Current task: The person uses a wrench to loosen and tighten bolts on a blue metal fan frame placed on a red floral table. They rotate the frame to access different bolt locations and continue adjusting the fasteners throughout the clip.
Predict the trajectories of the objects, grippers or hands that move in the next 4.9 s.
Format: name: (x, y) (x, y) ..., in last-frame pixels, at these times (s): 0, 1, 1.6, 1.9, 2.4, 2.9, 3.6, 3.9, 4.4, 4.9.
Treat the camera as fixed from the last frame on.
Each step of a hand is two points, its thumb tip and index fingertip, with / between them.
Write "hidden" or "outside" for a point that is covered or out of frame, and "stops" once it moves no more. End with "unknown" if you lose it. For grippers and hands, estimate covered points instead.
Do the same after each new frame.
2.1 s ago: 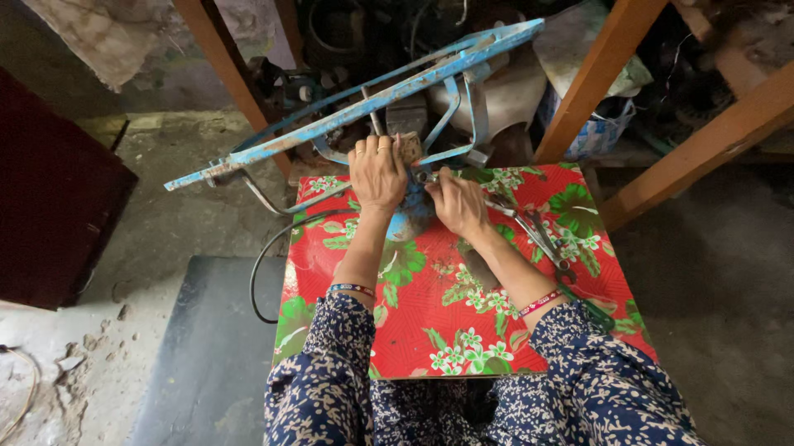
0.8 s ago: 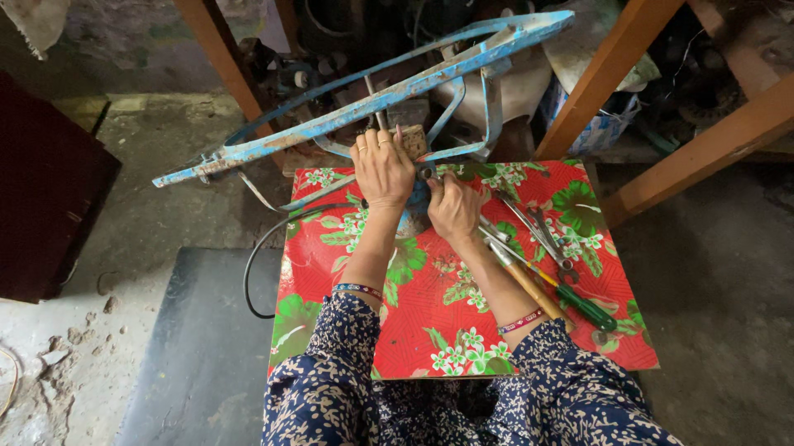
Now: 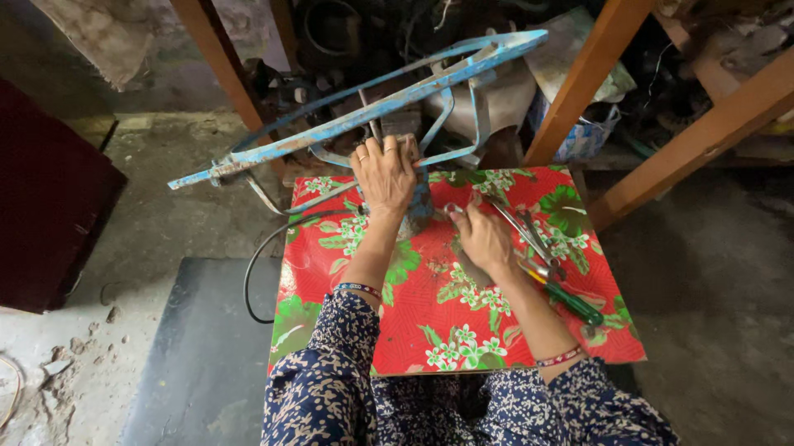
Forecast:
blue metal fan frame with motor: (382, 124) (412, 169) (392, 155) (349, 159) (391, 148) (394, 154) (410, 152) (405, 149) (408, 140) (407, 140)
silver ring wrench: (486, 243) (478, 293) (478, 293) (478, 293) (478, 293) (478, 293) (478, 293) (463, 286) (472, 266) (495, 227)
left hand: (407, 144)/(394, 143) (439, 170)/(416, 159) (431, 152)/(404, 154) (415, 153)/(401, 143) (444, 155)/(430, 129) (392, 161)/(382, 147) (437, 152)/(425, 135) (436, 146)/(422, 133) (438, 145)/(427, 130) (437, 143)/(429, 129)
right hand: (455, 210)/(469, 206) (468, 246)/(501, 223) (517, 201)/(554, 144) (363, 134)/(394, 86) (516, 86)/(503, 82) (502, 85)/(493, 80) (571, 100)/(585, 74) (456, 259)/(464, 252) (467, 249)/(474, 248) (467, 197)/(470, 194)

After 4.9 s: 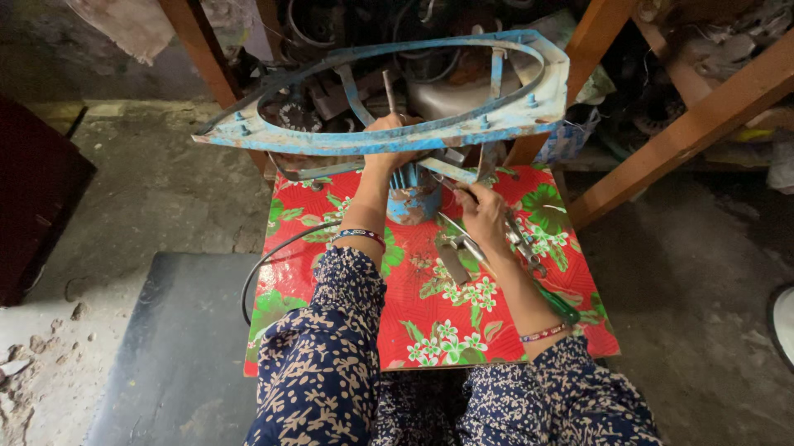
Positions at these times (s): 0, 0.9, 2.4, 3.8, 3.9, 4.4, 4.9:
silver ring wrench: (486, 214) (484, 177) (434, 247) (464, 215) (461, 221) (423, 238) (430, 249)
left hand: (429, 135)/(422, 122) (431, 134)/(422, 121) (430, 131)/(414, 125) (431, 134)/(409, 133) (430, 134)/(408, 133) (434, 135)/(423, 120) (432, 137)/(424, 122)
right hand: (457, 189)/(460, 187) (457, 175)/(457, 178) (441, 208)/(431, 224) (439, 183)/(440, 177) (437, 183)/(436, 181) (430, 184)/(415, 203) (430, 201)/(419, 221)

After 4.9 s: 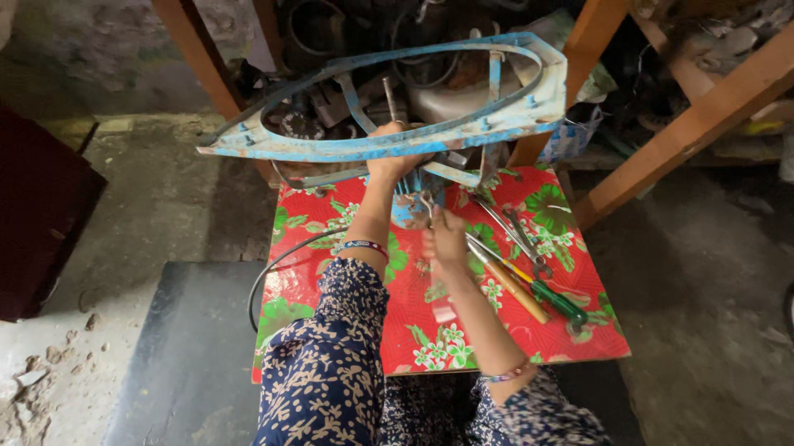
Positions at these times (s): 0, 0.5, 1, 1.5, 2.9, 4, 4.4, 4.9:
silver ring wrench: (435, 254) (487, 188) (488, 169) (473, 207) (487, 174) (487, 163) (469, 207) (473, 207)
right hand: (433, 205)/(423, 225) (446, 184)/(440, 168) (453, 180)/(445, 177) (440, 182)/(439, 177) (446, 180)/(441, 176) (457, 179)/(443, 176) (441, 184)/(442, 184) (443, 182)/(448, 193)

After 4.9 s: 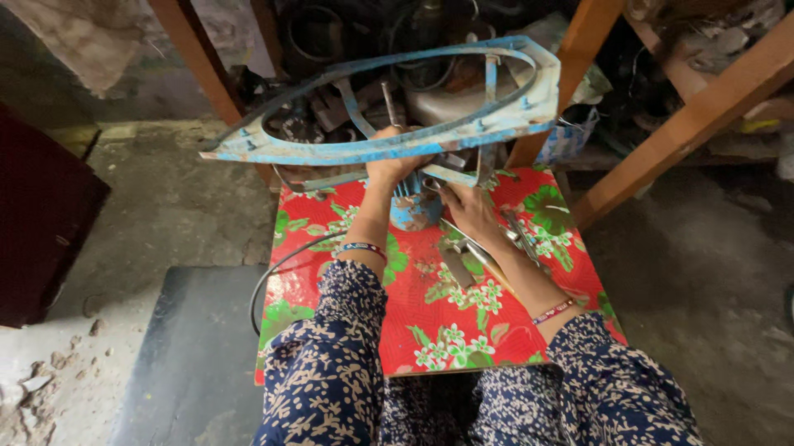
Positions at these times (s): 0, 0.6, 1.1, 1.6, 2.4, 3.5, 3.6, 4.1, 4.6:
silver ring wrench: (474, 212) (492, 167) (493, 165) (475, 208) (492, 171) (480, 166) (482, 183) (472, 206) (491, 167)
right hand: (443, 187)/(448, 197) (457, 181)/(445, 174) (460, 182)/(447, 177) (444, 185)/(447, 194) (453, 182)/(447, 180) (458, 183)/(445, 172) (450, 186)/(440, 176) (441, 190)/(447, 197) (447, 186)/(443, 177)

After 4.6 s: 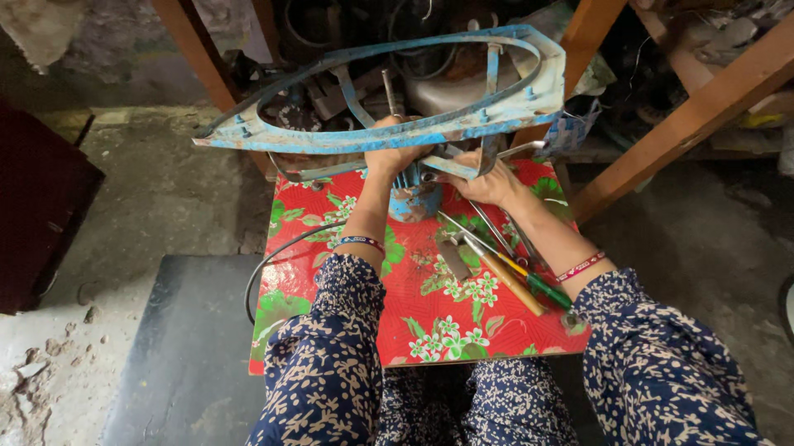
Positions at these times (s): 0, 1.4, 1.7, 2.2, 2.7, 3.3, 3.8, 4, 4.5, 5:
silver ring wrench: (489, 160) (467, 206) (466, 203) (487, 166) (479, 155) (471, 197) (468, 209) (490, 208) (487, 154) (484, 157)
right hand: (445, 178)/(441, 169) (444, 184)/(440, 190) (440, 182)/(445, 195) (446, 179)/(439, 168) (451, 173)/(444, 170) (442, 180)/(442, 177) (444, 188)/(450, 198) (460, 195)/(461, 196) (449, 179)/(440, 172) (453, 172)/(441, 167)

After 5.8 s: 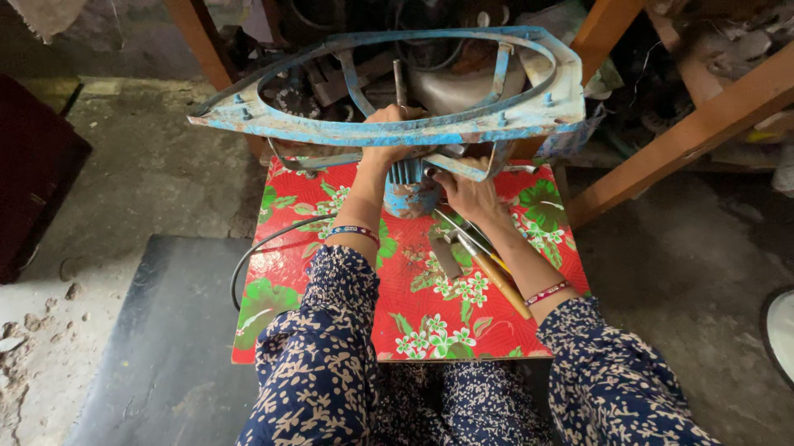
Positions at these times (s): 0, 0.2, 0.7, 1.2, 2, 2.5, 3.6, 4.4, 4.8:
blue metal fan frame with motor: (404, 124) (403, 125) (404, 124) (403, 124) (402, 124) (402, 123) (417, 142) (418, 150) (414, 155)
silver ring wrench: (484, 171) (478, 174) (475, 188) (468, 196) (463, 201) (463, 202) hidden hidden hidden
green-handled screwdriver: (496, 256) (496, 256) (496, 256) (496, 256) (496, 256) (496, 256) (471, 293) (432, 300) (432, 300)
left hand: (429, 123)/(420, 112) (430, 125)/(422, 113) (431, 123)/(419, 112) (430, 124)/(419, 113) (429, 124)/(420, 111) (428, 126)/(421, 112) (453, 145)/(415, 131) (322, 214)/(325, 208) (246, 102)/(267, 84)
right hand: (435, 174)/(436, 160) (434, 174)/(437, 161) (434, 174)/(440, 178) (435, 175)/(441, 181) (435, 175)/(440, 184) (435, 176)/(439, 186) (553, 236)/(556, 209) (529, 204)/(580, 169) (526, 211)/(562, 173)

